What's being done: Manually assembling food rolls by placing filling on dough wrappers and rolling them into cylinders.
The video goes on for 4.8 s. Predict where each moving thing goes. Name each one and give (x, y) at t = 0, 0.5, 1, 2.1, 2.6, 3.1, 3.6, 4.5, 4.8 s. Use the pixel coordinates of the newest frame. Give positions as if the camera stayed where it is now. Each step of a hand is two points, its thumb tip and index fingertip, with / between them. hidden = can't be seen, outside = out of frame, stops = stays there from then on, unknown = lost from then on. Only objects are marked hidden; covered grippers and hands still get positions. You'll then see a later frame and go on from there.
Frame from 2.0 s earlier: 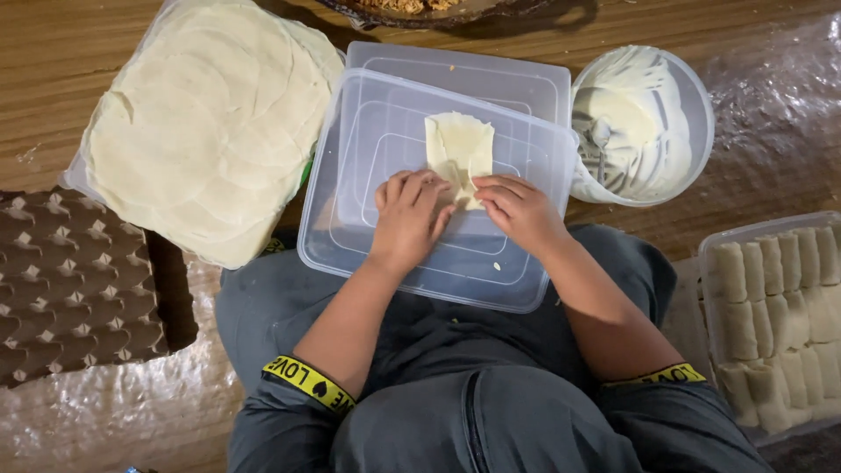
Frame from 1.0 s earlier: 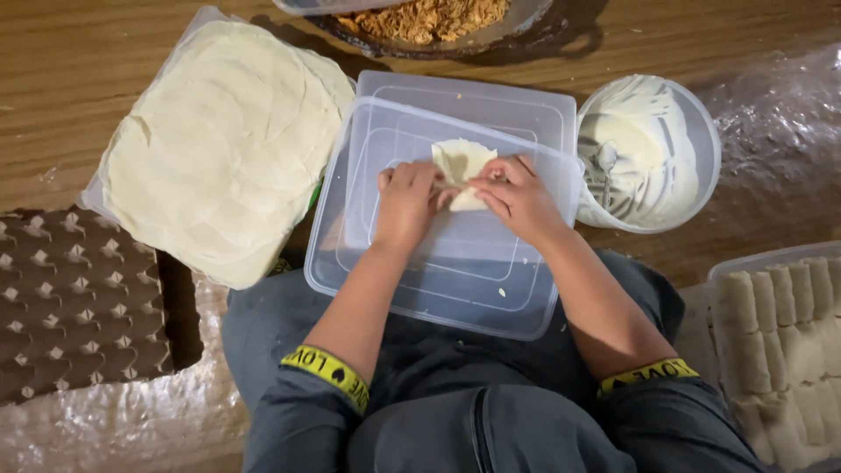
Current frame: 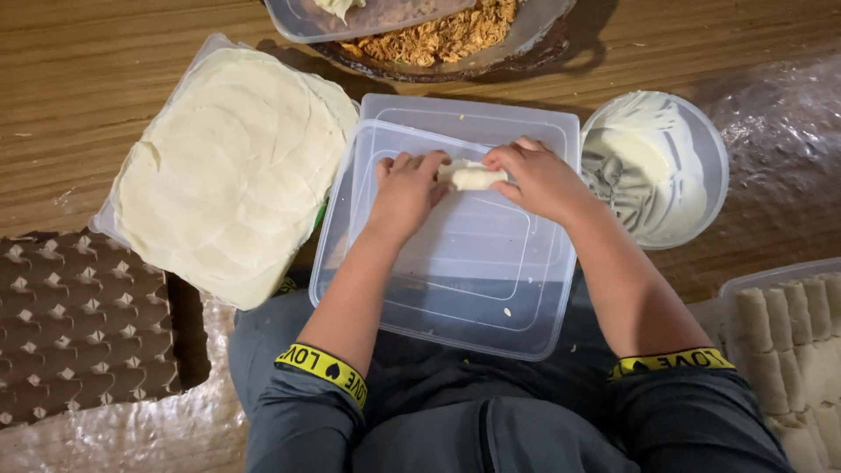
pale dough wrapper: (472, 176) (487, 167) (551, 256) outside hidden hidden hidden hidden hidden
pale dough wrapper: hidden hidden hidden hidden hidden hidden hidden (205, 156) (201, 179)
left hand: (445, 191)/(447, 163) (466, 194)/(476, 152) (531, 262)/(541, 221) (566, 352)/(582, 317) (541, 325)/(549, 293) (312, 206)/(286, 183) (144, 237)/(115, 249) (141, 231)/(115, 236) (169, 196)/(142, 169)
right hand: (499, 188)/(493, 163) (492, 180)/(486, 145) (571, 334)/(585, 231) outside outside/(839, 441) (648, 242)/(669, 208) (160, 179)/(156, 130) (192, 169)/(191, 146) (185, 194)/(184, 189)

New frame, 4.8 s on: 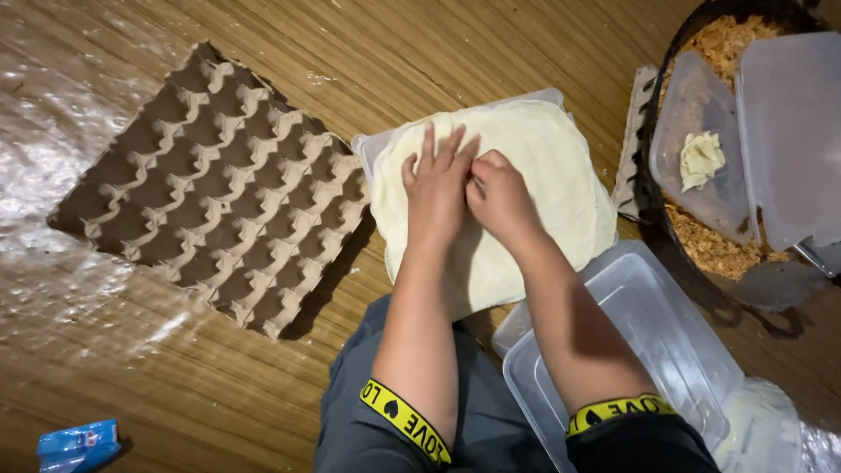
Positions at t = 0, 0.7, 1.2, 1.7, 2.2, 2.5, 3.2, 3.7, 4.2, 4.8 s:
pale dough wrapper: (484, 184) (459, 203) (422, 205) (514, 348) outside (688, 441) (596, 397) stops
clump of orange shredded filling: hidden hidden hidden hidden hidden hidden hidden hidden (699, 361) (606, 419)
left hand: (467, 183)/(479, 143) (437, 202)/(447, 195) (401, 200)/(418, 191) (511, 338)/(515, 324) outside outside (631, 358)/(637, 344) (583, 296)/(596, 290) (620, 332)/(636, 319) (598, 432)/(610, 412)
right hand: (469, 186)/(465, 176) (471, 229)/(473, 195) (448, 240)/(442, 214) (596, 365)/(584, 345) outside outside (711, 368)/(715, 363) (670, 290)/(680, 288) (706, 368)/(705, 355) (605, 439)/(618, 434)

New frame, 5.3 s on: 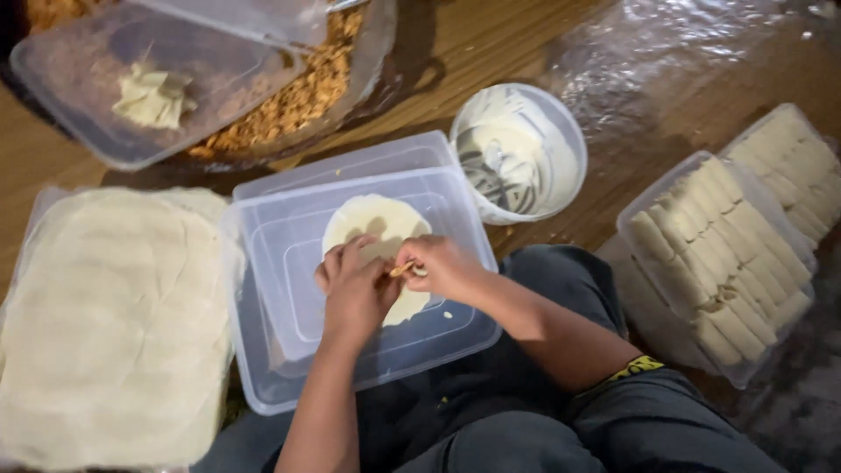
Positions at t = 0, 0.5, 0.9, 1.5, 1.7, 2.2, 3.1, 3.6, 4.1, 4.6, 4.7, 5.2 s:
small metal spoon: (497, 168) (497, 168) (497, 168) (497, 168) (497, 168) (493, 172) (478, 175) (487, 179) (396, 278) (486, 175) (492, 174) (471, 196)
clump of orange shredded filling: (399, 269) (403, 265) (391, 267) (372, 282) (369, 276) stops
left hand: (400, 278)/(390, 273) (404, 275)/(397, 272) (388, 279)/(374, 274) (365, 293)/(360, 278) (371, 293)/(357, 276) (359, 276)/(342, 260) (346, 268)/(333, 248) (329, 276)/(336, 256) (313, 297)/(326, 275) (345, 309)/(325, 289) (347, 313)/(327, 297) (343, 309)/(329, 301)
right hand: (405, 278)/(403, 266) (413, 270)/(417, 262) (399, 270)/(406, 265) (390, 275)/(378, 273) (407, 252)/(397, 242) (501, 185)/(506, 181) (486, 180)/(490, 186) (480, 180)/(479, 177) (427, 283)/(417, 285) (495, 176)/(501, 177) (498, 183)/(503, 180) (488, 200)/(481, 191)

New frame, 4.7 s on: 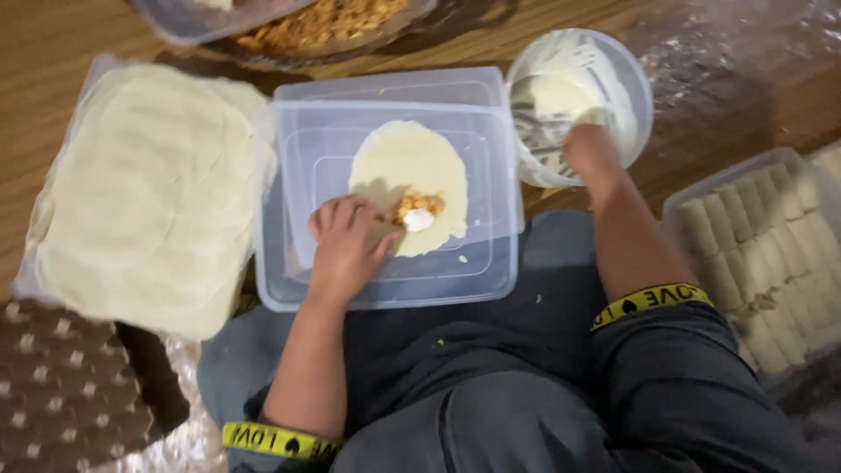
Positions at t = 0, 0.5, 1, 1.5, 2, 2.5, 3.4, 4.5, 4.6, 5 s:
pale dough wrapper: (409, 188) (409, 188) (409, 188) (409, 188) (391, 176) (386, 175) (386, 174) (389, 165) stops
small metal spoon: (565, 137) (544, 148) (504, 148) (549, 144) stops
left hand: (396, 241)/(380, 221) (392, 237)/(381, 226) (395, 257)/(389, 243) (392, 235)/(385, 229) (375, 206)/(367, 208) (358, 220)/(356, 216) (405, 234)/(384, 200) (367, 171)/(358, 158) (367, 165)/(365, 158) (370, 191)/(363, 165)
right hand: (569, 149)/(574, 147) (560, 159)/(554, 149) (526, 173)/(516, 166) (454, 216)/(458, 197) (390, 230)/(380, 211) (406, 218)/(392, 185) (416, 208)/(410, 208) (400, 157)/(391, 157) (397, 166)/(389, 170) (411, 175)/(397, 151)

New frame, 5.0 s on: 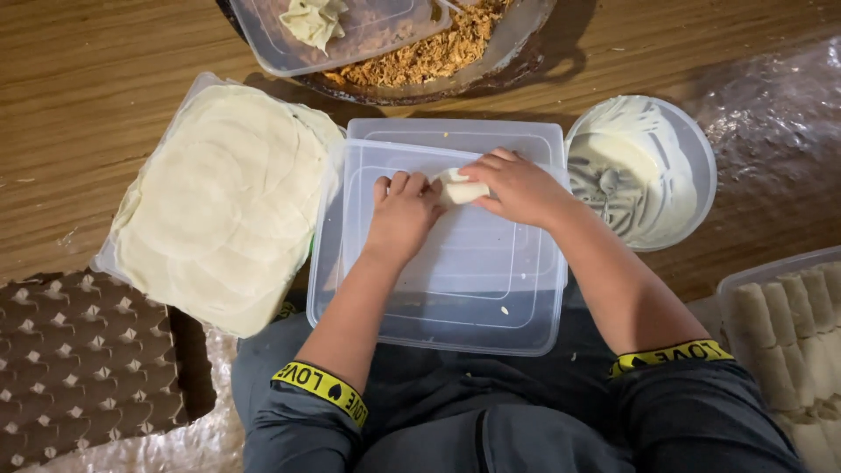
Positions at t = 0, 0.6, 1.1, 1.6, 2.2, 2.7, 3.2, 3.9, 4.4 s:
pale dough wrapper: (463, 189) (467, 182) (515, 250) (716, 336) hidden hidden hidden hidden hidden
left hand: (440, 212)/(437, 188) (457, 211)/(463, 175) (462, 230)/(509, 223) (673, 402)/(662, 320) (500, 307)/(502, 280) (242, 197)/(224, 189) (177, 217)/(145, 241) (160, 197)/(126, 181) (177, 188)/(171, 180)
right hand: (479, 203)/(470, 180) (471, 190)/(469, 157) (522, 313)/(559, 227) (725, 348)/(712, 318) outside/(840, 420) (598, 199)/(604, 164) (192, 150)/(195, 106) (173, 152)/(188, 151) (193, 156)/(188, 147)

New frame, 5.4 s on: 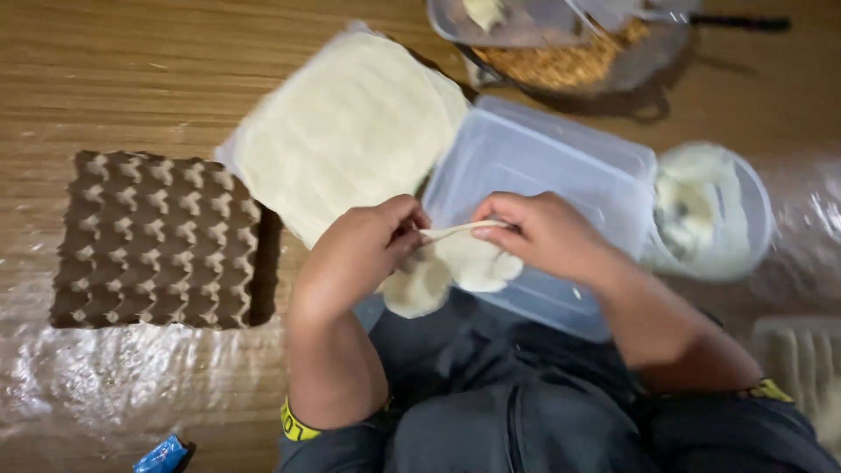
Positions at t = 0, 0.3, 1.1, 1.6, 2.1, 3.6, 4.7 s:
pale dough wrapper: (456, 260) (557, 239) (548, 251) (538, 233) stops
clump of orange shredded filling: hidden hidden hidden hidden (579, 138) (547, 233) (567, 245)
left hand: (417, 235)/(419, 229) (565, 244)/(556, 248) (565, 239)/(555, 208) (491, 168)/(485, 146) (466, 169)/(462, 152) (544, 231)/(545, 226) (538, 198)/(539, 186)
right hand: (480, 235)/(476, 226) (627, 262)/(622, 261) (621, 157)/(624, 147) (579, 94)/(589, 88) (572, 140)/(572, 131) (622, 143)/(631, 131) (659, 253)/(672, 254)

